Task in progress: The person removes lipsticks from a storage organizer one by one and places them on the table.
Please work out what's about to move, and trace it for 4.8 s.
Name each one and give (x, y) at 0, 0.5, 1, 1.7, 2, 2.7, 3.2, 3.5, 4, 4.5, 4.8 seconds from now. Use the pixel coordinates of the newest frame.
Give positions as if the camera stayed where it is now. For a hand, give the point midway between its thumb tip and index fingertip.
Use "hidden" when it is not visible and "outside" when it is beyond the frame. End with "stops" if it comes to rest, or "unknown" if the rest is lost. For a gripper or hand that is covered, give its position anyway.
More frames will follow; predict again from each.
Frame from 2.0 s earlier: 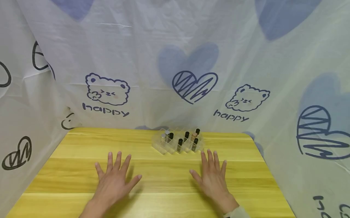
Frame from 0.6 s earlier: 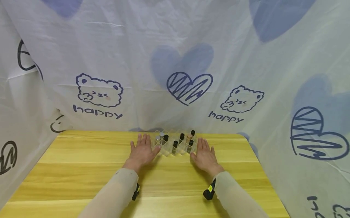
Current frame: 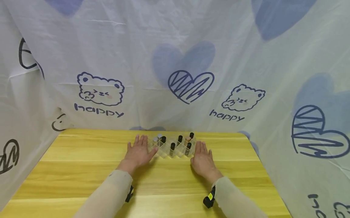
clear plastic lipstick organizer: (172, 147) (166, 154) (160, 162) (153, 170) (151, 173) stops
black lipstick: (191, 136) (186, 142) (183, 150) (177, 159) (176, 163) stops
black lipstick: (188, 148) (183, 155) (179, 164) (173, 174) (171, 178) stops
rose gold lipstick: (188, 140) (182, 147) (178, 155) (172, 165) (171, 168) stops
black lipstick: (180, 140) (174, 146) (169, 154) (163, 163) (161, 166) stops
left hand: (151, 139) (144, 146) (137, 154) (128, 164) (126, 166) (123, 166) (122, 160) stops
right hand: (193, 147) (189, 153) (181, 161) (174, 175) (173, 177) (173, 178) (173, 179) (173, 179) (174, 179) (183, 160) (179, 159)

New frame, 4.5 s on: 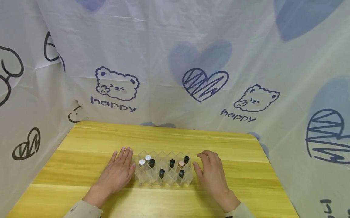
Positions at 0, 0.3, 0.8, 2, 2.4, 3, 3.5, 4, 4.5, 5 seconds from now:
black lipstick: (186, 160) (186, 160) (186, 159) (188, 152) (198, 147) (199, 154) stops
right hand: (194, 157) (189, 156) (185, 156) (188, 148) (198, 143) (199, 149) stops

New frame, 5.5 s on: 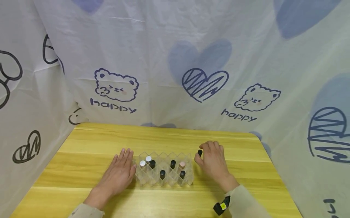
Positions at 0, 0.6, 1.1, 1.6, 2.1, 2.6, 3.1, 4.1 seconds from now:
black lipstick: (182, 175) (182, 175) (182, 175) (183, 173) (182, 173) (182, 172) (183, 169) (196, 160)
right hand: (196, 149) (188, 162) (184, 169) (183, 170) (183, 169) (183, 169) (184, 166) (195, 157)

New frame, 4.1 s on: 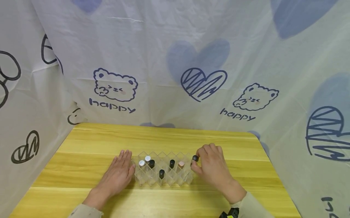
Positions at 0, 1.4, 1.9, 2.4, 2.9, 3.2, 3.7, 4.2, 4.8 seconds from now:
black lipstick: (195, 159) (204, 157) (203, 155) stops
right hand: (194, 156) (204, 152) (203, 151) (203, 150) (203, 149) (198, 148) (184, 158) (181, 161) (181, 161)

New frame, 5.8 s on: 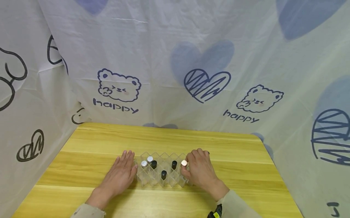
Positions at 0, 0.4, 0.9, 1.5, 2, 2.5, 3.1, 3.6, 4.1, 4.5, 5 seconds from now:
rose gold lipstick: (184, 164) (184, 164) (186, 161) (194, 158) (208, 159) (213, 159) stops
right hand: (185, 162) (185, 161) (186, 159) (193, 156) (206, 157) (212, 156) (211, 155) (211, 154) (211, 153) (212, 153) (210, 148)

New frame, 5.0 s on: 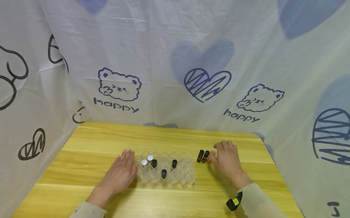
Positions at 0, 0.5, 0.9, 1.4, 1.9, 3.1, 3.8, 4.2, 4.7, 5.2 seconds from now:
black lipstick: (174, 164) (174, 164) (174, 164) (174, 164) (174, 163) (174, 163) (177, 158) (183, 156) (196, 156) (208, 161)
right hand: (210, 148) (191, 151) (179, 157) (175, 159) (174, 160) (175, 161) (177, 155) (183, 153) (194, 154) (207, 158)

